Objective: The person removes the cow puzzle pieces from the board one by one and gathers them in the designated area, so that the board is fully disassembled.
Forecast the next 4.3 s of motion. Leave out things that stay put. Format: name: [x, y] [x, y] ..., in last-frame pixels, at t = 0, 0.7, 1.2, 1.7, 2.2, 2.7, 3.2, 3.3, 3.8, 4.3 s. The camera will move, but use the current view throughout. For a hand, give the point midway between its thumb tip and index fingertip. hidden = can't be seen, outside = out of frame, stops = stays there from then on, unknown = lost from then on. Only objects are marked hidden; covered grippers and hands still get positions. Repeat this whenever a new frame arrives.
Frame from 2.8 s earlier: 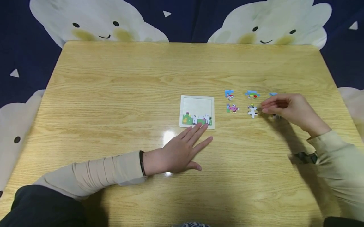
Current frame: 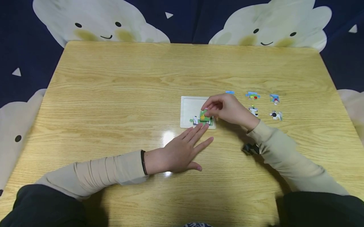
green corner puzzle piece with yellow figure: [205, 116] [234, 126] stops
puzzle edge piece with cow legs and grass: [196, 120] [196, 120] [196, 120] [196, 120] [196, 120] [197, 121] [197, 120] [197, 121] [198, 120] [220, 118]
right hand: [206, 113] [235, 122] [235, 124] [229, 118] [199, 114] [196, 115] [199, 116] [200, 117] [200, 117] [220, 114]

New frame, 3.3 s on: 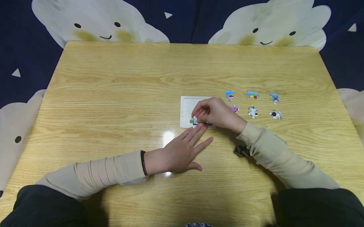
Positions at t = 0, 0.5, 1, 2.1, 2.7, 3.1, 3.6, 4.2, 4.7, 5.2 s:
puzzle edge piece with cow legs and grass: [197, 120] [197, 120] [219, 117] [255, 129] stops
corner puzzle piece with white cow body: [209, 124] [209, 124] [209, 124] [209, 124] [209, 124] [208, 120] [208, 118] [210, 118] [242, 118] hidden
right hand: [199, 117] [200, 117] [220, 113] [255, 127] [233, 115] [210, 114] [209, 112] [212, 116] [244, 115] unknown

